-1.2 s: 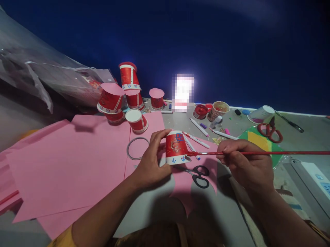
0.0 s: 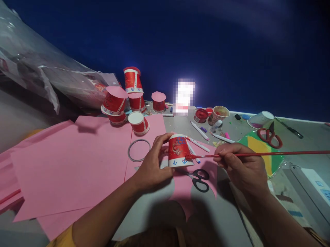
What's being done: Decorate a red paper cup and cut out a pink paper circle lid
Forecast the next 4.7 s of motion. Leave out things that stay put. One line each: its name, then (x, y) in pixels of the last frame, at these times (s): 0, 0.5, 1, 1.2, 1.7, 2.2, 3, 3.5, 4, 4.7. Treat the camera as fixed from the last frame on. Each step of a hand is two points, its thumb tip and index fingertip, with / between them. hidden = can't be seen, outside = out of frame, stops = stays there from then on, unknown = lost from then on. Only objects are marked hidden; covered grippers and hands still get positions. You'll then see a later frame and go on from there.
long red paintbrush: (260, 154) (262, 155) (263, 156) (263, 158) (262, 161) (262, 161) (263, 161) stops
right hand: (223, 153)/(222, 155) (223, 153)/(221, 156) (224, 153)/(223, 156) (224, 154)/(222, 158) (220, 157)/(219, 160) (223, 158)/(223, 161) (227, 159)/(226, 161) (225, 160)/(224, 163) (230, 158)/(229, 160) (226, 160)/(225, 163)

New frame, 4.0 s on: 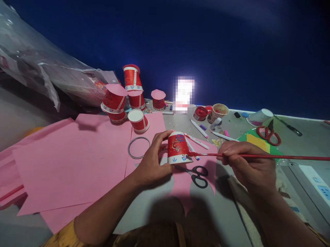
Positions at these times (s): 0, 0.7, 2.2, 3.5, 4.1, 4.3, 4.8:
long red paintbrush: (262, 156) (261, 158) (259, 160) (259, 162) stops
right hand: (228, 154)/(226, 156) (224, 156)/(223, 158) (222, 158)/(221, 160) (225, 161)/(224, 162) (223, 163)/(223, 165) (222, 164)/(220, 166) (223, 161)/(223, 162)

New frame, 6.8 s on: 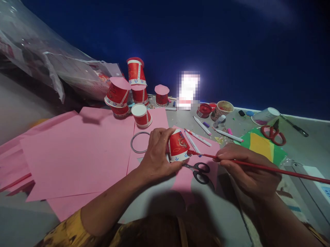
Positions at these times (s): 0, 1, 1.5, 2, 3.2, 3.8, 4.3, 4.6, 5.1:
long red paintbrush: (260, 167) (258, 186) (258, 186) (259, 188) (261, 160) (258, 162) (261, 160) stops
left hand: (186, 160)/(178, 130) (185, 160)/(178, 130) (185, 160)/(178, 129) (186, 161)/(179, 130) (182, 161)/(180, 133) (181, 164)/(182, 136) stops
right hand: (219, 159)/(219, 163) (213, 168)/(210, 171) (215, 167)/(211, 171) (213, 174)/(209, 174) (222, 157)/(221, 158) (216, 160)/(216, 164) (222, 158)/(222, 161) (223, 158)/(223, 160) (221, 159)/(219, 163)

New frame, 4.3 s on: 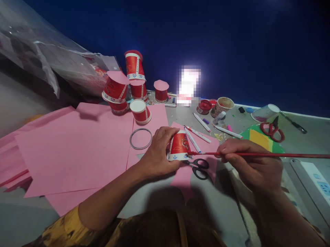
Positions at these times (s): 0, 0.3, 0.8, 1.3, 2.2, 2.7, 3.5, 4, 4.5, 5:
long red paintbrush: (262, 155) (263, 154) (262, 156) (264, 151) (263, 153) (260, 155) (260, 158) (260, 159) (258, 160) (274, 138)
right hand: (222, 154)/(222, 157) (223, 153)/(223, 156) (221, 155)/(219, 159) (226, 151)/(226, 153) (223, 152)/(221, 156) (219, 153)/(218, 157) (217, 156)/(217, 160) (216, 157)/(216, 162) (213, 159)/(213, 164) (239, 137)/(232, 141)

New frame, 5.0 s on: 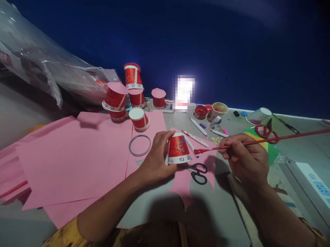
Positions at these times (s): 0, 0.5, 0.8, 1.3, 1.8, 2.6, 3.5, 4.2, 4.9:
red paper cup with decorated white rim: (179, 148) (173, 143) (174, 144) (174, 144) (176, 147) (174, 141) stops
long red paintbrush: (263, 141) (257, 136) (240, 134) (241, 137) (237, 135) (291, 129) (230, 87) (234, 85) (234, 85)
white marker with pink end: (225, 135) (225, 135) (225, 135) (225, 135) (225, 135) (225, 135) (225, 135) (214, 129) (227, 129)
left hand: (182, 163)/(176, 132) (176, 156)/(172, 129) (177, 154)/(174, 128) (176, 161)/(174, 127) (176, 164)/(177, 132) (180, 148)/(170, 129) (176, 151)/(168, 130) (174, 150)/(167, 129) (174, 150)/(167, 129)
right hand: (232, 141)/(227, 145) (220, 137)/(217, 141) (216, 136)/(213, 142) (213, 138)/(212, 138) (211, 139)/(210, 145) (236, 124)/(227, 128) (216, 103)/(216, 105) (218, 129)/(219, 133) (228, 132)/(226, 135)

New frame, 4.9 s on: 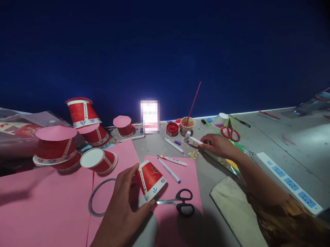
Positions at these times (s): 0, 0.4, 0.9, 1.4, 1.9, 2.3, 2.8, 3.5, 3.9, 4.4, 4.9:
red paper cup with decorated white rim: (151, 180) (152, 181) (152, 182) (151, 182) (151, 182) (148, 182) (146, 183) (148, 187) stops
white marker with pink end: (200, 143) (193, 136) (176, 122) (174, 123) (179, 119) (189, 139) (196, 177) (190, 195) (193, 190) (189, 192) (189, 190)
right hand: (201, 145)/(201, 148) (196, 138)/(191, 135) (174, 124)/(174, 124) (171, 124)/(173, 124) (174, 115)/(180, 120) (187, 133)/(194, 136) (184, 182)/(184, 184) (173, 205)/(171, 208) (175, 200)/(175, 204) (173, 203)/(174, 206) (173, 199)/(175, 202)

